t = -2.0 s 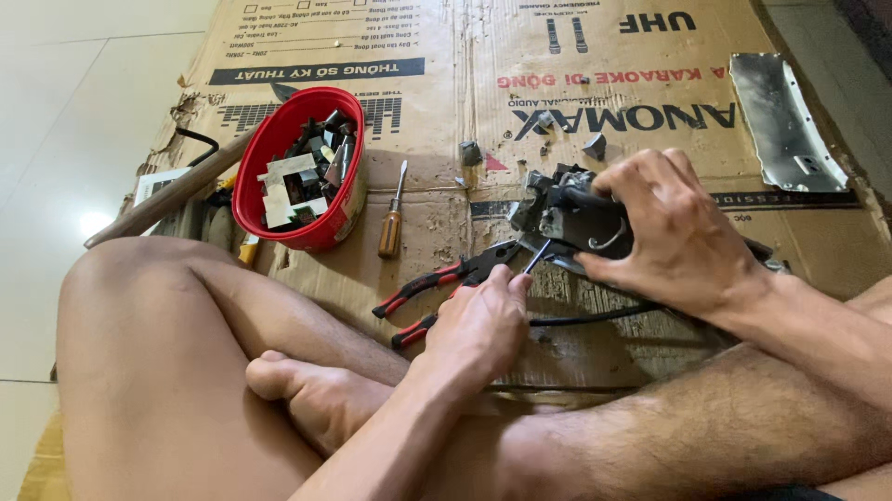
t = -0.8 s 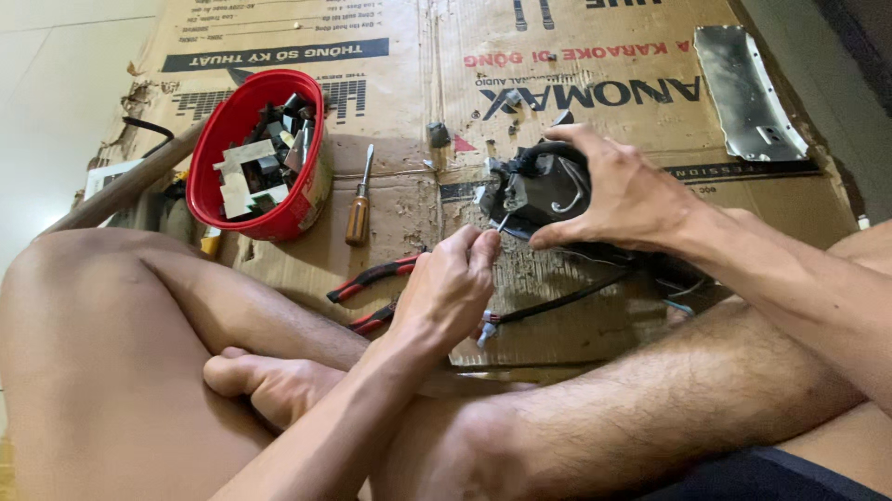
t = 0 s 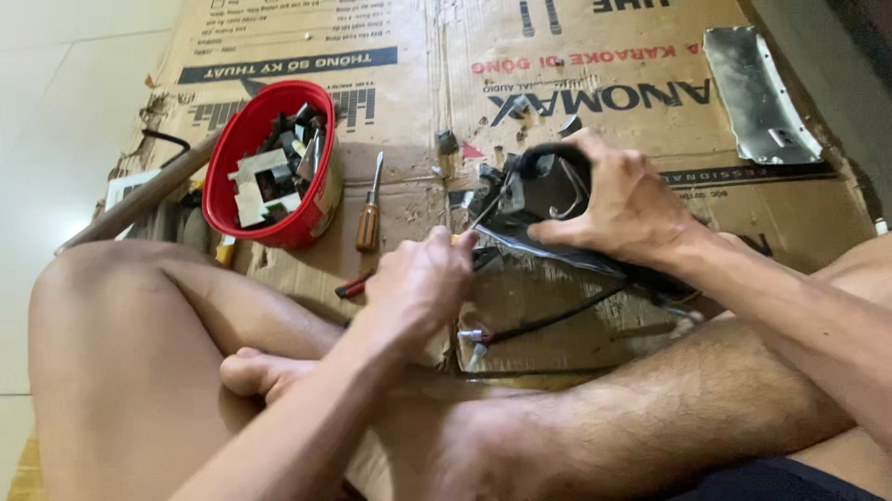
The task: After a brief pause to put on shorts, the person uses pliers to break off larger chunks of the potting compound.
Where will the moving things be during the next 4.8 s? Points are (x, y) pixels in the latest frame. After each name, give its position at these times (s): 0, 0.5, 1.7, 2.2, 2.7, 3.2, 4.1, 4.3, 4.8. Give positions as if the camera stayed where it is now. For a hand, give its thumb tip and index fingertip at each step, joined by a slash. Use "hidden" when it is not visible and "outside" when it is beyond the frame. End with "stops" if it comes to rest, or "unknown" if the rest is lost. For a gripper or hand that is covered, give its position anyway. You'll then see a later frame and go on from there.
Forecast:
dark grey potted module with cables: (560, 198) (595, 151) (563, 187) (543, 221) (577, 221) (687, 115) (715, 143) stops
bent aluminium casing tray: (564, 255) (543, 249) (543, 249) (543, 249) (543, 249) (543, 249) (545, 235) (523, 209) (595, 204)
yellow and red screwdriver: (460, 237) (439, 224) (419, 232) (423, 233) (409, 239) (415, 238) (390, 249) (396, 216) (396, 216)
left hand: (471, 231)/(451, 259) (440, 222)/(420, 247) (429, 218)/(410, 217) (421, 212)/(404, 214) (424, 231)/(406, 233) (414, 232)/(407, 240) (485, 237)/(464, 277) (523, 237)/(522, 287) (467, 225)/(472, 232)
right hand: (532, 237)/(553, 161) (552, 198)/(583, 119) (539, 228)/(560, 131) (541, 216)/(557, 158) (599, 257)/(608, 178) (678, 153)/(743, 108) (592, 202)/(606, 213) (586, 190)/(595, 206) (627, 200)/(634, 216)

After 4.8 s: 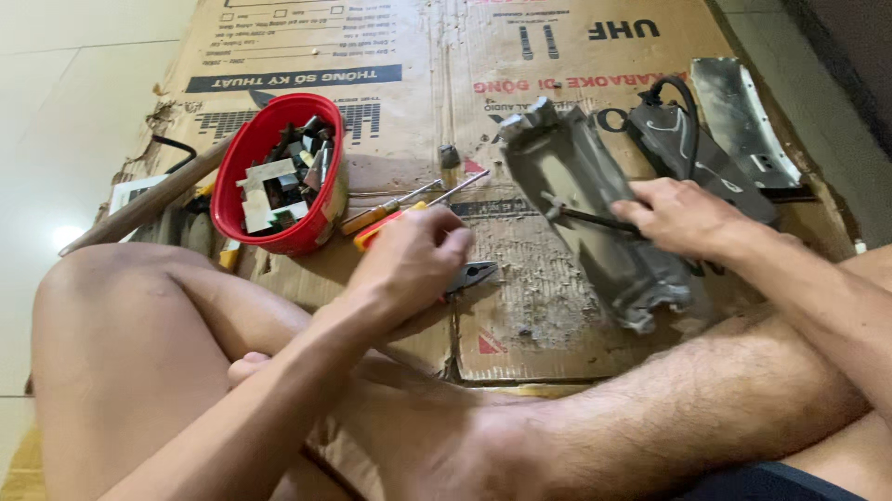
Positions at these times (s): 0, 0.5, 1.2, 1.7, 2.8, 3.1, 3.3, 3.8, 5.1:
bent aluminium casing tray: (592, 216) (590, 242) (576, 256) (581, 248) (596, 210) (627, 231) (650, 215) (640, 223) (615, 232)
red and black pliers: (457, 281) (445, 282) (433, 290) stops
red plastic tub of scrap parts: (279, 173) (279, 173) (278, 174) (299, 173) (299, 173) (299, 173) (276, 162) (266, 163) (330, 150)
pair of yellow utility knives: hidden hidden hidden (246, 165) (298, 86) (404, 168) (355, 153) (359, 194) (379, 235)
left hand: (469, 233)/(472, 241) (434, 283)/(408, 284) (241, 198)/(249, 195) (239, 158)/(240, 168) (309, 129)/(314, 146) (414, 202)/(406, 219) (365, 183)/(363, 204) (357, 214)/(339, 228) (271, 215)/(267, 204)
right hand: (619, 214)/(625, 229) (609, 216)/(615, 233) (596, 225)/(610, 241) (606, 219)/(618, 234) (629, 198)/(641, 218) (655, 214)/(669, 226) (680, 204)/(694, 217) (668, 209)/(687, 221) (655, 208)/(678, 224)

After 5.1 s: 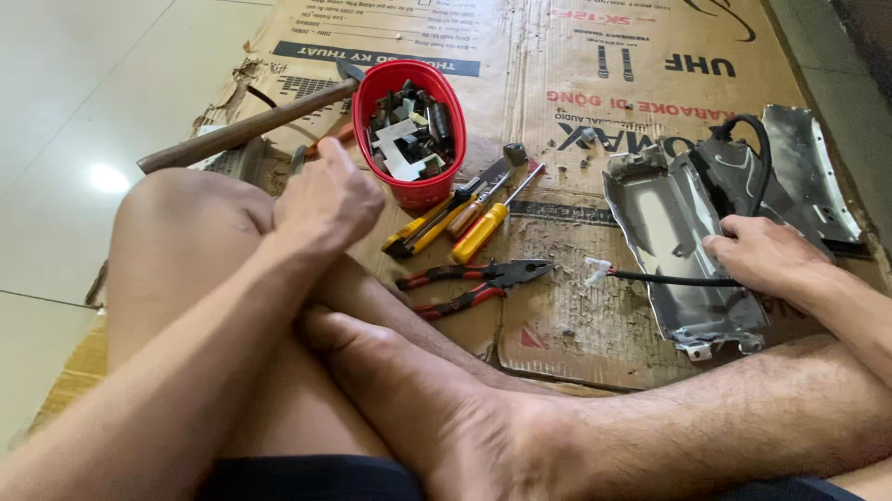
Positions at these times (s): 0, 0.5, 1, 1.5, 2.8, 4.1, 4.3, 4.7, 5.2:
bent aluminium casing tray: (680, 250) (743, 194) (742, 205) (834, 162) (761, 187) (739, 197) (736, 196) (716, 198) (704, 199)
orange-handled paintbrush: (332, 136) (338, 149) (333, 111) (325, 61) (649, 156) (668, 116) (598, 63) (560, 58) (539, 58)
left hand: (350, 176)/(345, 166) (336, 170)/(327, 188) (353, 169)/(336, 177) (301, 76)/(305, 92) (659, 140)/(649, 133) (673, 92)/(659, 98) (615, 59)/(605, 59) (562, 43)/(551, 39) (535, 54)/(539, 42)
right hand: (711, 239)/(729, 259) (770, 222)/(768, 227) (785, 226)/(814, 220) (815, 209)/(806, 201) (797, 185)/(798, 205) (776, 211)/(764, 232) (779, 208)/(773, 222) (763, 202)/(758, 220) (749, 200)/(748, 215)

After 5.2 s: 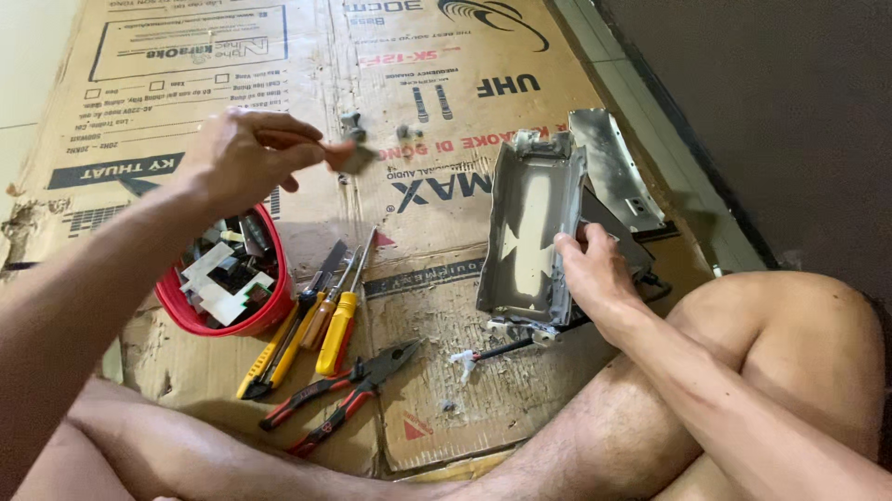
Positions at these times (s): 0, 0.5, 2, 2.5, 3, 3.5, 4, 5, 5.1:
dark grey potted module with cables: (617, 239) (617, 239) (554, 212) (401, 289) (401, 289) (448, 298) (455, 299) (462, 315) (464, 313)
bent aluminium casing tray: (534, 230) (529, 240) (430, 256) (492, 240) (602, 198) stops
red and black pliers: (351, 388) (351, 388) (351, 388) (351, 388) (378, 367) (353, 389) (353, 389) (377, 358) (367, 359)
red plastic tub of scrap parts: (223, 271) (223, 271) (223, 271) (223, 271) (223, 271) (223, 271) (157, 275) (122, 284) (122, 284)
pair of yellow utility knives: (286, 334) (286, 334) (286, 334) (286, 334) (286, 334) (286, 334) (286, 334) (286, 334) (269, 327)
orange-handled paintbrush: (334, 154) (388, 200) (312, 201) stops
left hand: (321, 162)/(323, 147) (365, 182)/(362, 169) (411, 299)/(416, 317) (497, 265)/(490, 280) (384, 373)/(368, 371) (308, 299)/(283, 277) (194, 352)/(178, 349) (365, 389)/(362, 354) (358, 384)/(353, 350)
right hand: (558, 239)/(568, 242) (546, 240)/(558, 245) (558, 266)/(590, 225) (515, 242)/(506, 240) (546, 218)/(560, 196) (472, 326)/(479, 264) (478, 330)/(485, 267) (478, 279)/(512, 287) (489, 262)/(519, 263)

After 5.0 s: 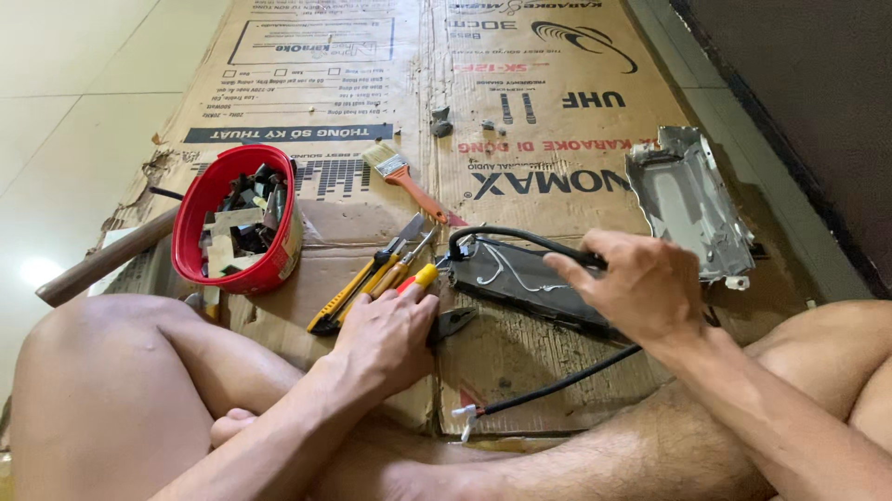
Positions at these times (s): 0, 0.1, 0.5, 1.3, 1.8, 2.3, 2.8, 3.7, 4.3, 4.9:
dark grey potted module with cables: (537, 284) (538, 284) (519, 276) (518, 294) (514, 297) (513, 302) (509, 302) (524, 285) (514, 290) (518, 333)
yellow and red screwdriver: (421, 280) (409, 280) (374, 243) (373, 251) (370, 255) (372, 272) (368, 259) (336, 285) stops
amber-handled flat screwdriver: (394, 271) (389, 271) (354, 205) (354, 205) (354, 205) (354, 205) (354, 205) (403, 202) (373, 216) (377, 285)
red and black pliers: (439, 327) (430, 326) (375, 279) (351, 319) stops
pair of yellow utility knives: (360, 285) (347, 279) (311, 234) (299, 279) stops
left hand: (423, 355)/(424, 323) (417, 348)/(416, 317) (391, 283)/(357, 260) (370, 262)/(358, 262) (370, 264)/(357, 266) (362, 262)/(353, 267) (366, 274)/(356, 262) (382, 220)/(378, 213) (359, 236)/(345, 212) (401, 287)/(395, 280)
right hand: (553, 258)/(586, 273) (566, 243)/(595, 252) (529, 283)/(540, 260) (511, 329)/(514, 270) (511, 329)/(513, 268) (508, 329)/(514, 269) (507, 327)/(513, 268) (501, 336)/(511, 262) (498, 330)/(511, 262) (503, 299)/(521, 290)

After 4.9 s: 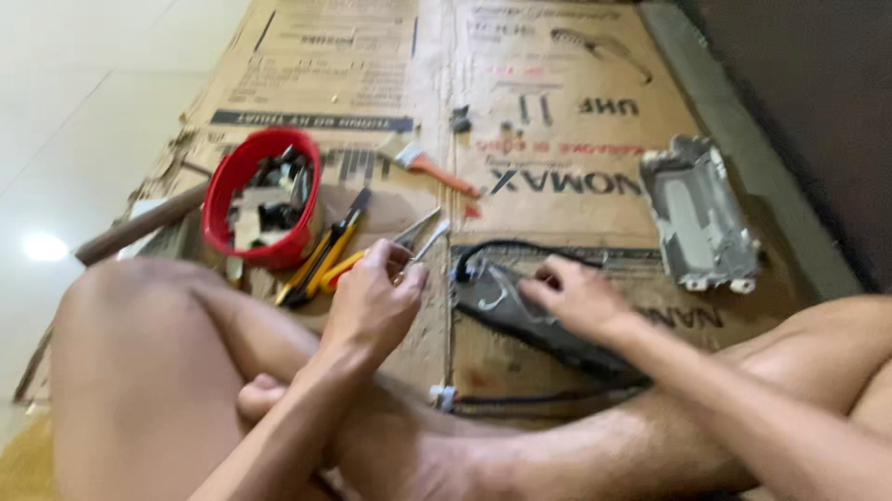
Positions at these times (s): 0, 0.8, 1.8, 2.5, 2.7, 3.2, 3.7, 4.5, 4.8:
dark grey potted module with cables: (537, 317) (545, 327) (549, 298) (546, 240) stops
amber-handled flat screwdriver: (415, 257) (455, 275) hidden hidden hidden (430, 271) (402, 308) stops
orange-handled paintbrush: (424, 164) (424, 164) (424, 164) (424, 164) (424, 164) (424, 164) (424, 164) (420, 162) (479, 170)
black folded plastic insulation sheet: (537, 337) (545, 353) (606, 201) (572, 207) (526, 277) (516, 268) (523, 285) (507, 289) (509, 289)
left hand: (423, 270)/(417, 265) (467, 270)/(458, 270) (459, 270)/(448, 254) (463, 189)/(479, 222) (470, 219)/(463, 237) (495, 293)/(483, 300) (487, 323)/(483, 332) (471, 208)/(460, 202) (482, 176)/(457, 173)
right hand: (516, 291)/(533, 284) (514, 279)/(530, 291) (656, 164)/(657, 201) (578, 207)/(568, 213) (547, 274)/(539, 274) (526, 258)/(535, 268) (528, 274)/(536, 262) (541, 319)/(536, 292) (545, 306)/(537, 292)

